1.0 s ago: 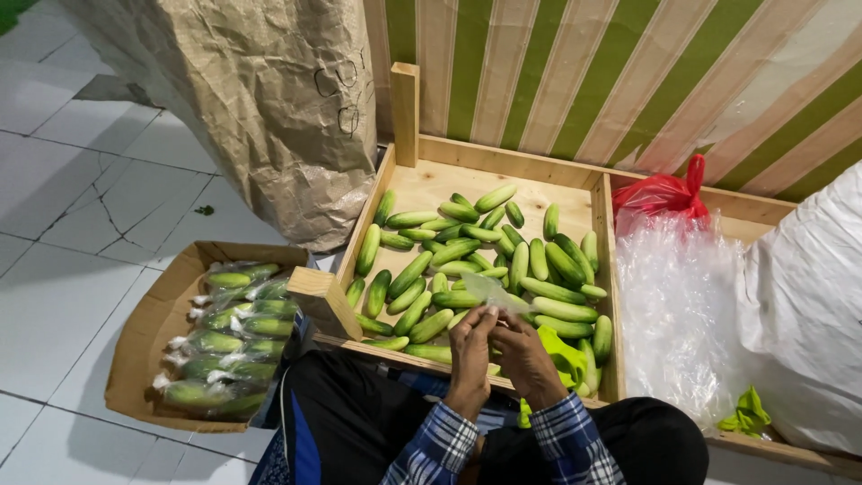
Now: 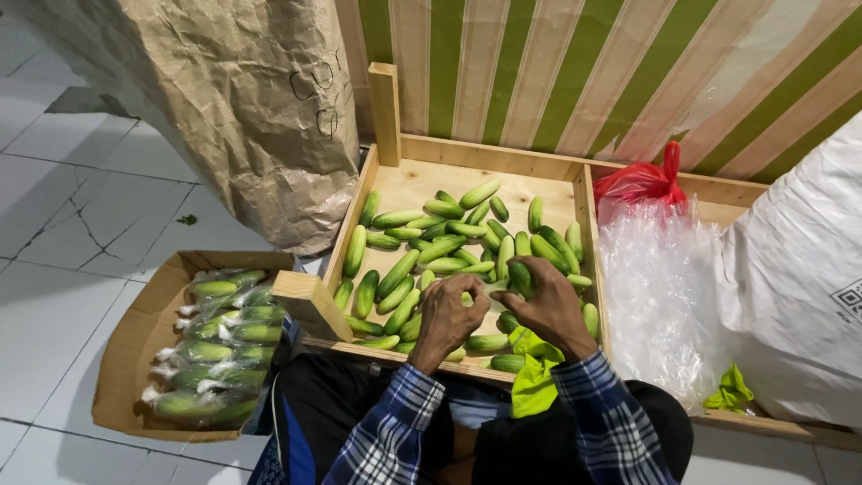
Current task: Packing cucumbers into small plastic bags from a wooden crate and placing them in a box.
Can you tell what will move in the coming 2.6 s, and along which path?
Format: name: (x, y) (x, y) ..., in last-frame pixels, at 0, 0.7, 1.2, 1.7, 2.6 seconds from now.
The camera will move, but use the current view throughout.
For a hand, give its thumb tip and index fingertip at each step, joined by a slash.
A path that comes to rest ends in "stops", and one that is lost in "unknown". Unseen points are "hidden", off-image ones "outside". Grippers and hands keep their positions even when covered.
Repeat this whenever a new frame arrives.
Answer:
dark green cucumber: (520, 278) (515, 277) (538, 256) (511, 278) (490, 296)
left hand: (483, 295)/(480, 302) (485, 290)/(483, 291) (484, 289)/(484, 282) (484, 278)/(490, 273) (485, 269)/(490, 264)
right hand: (497, 295)/(509, 260) (510, 291)/(518, 275) (531, 268)/(531, 247) (505, 286)/(510, 256) (513, 298)/(498, 272)

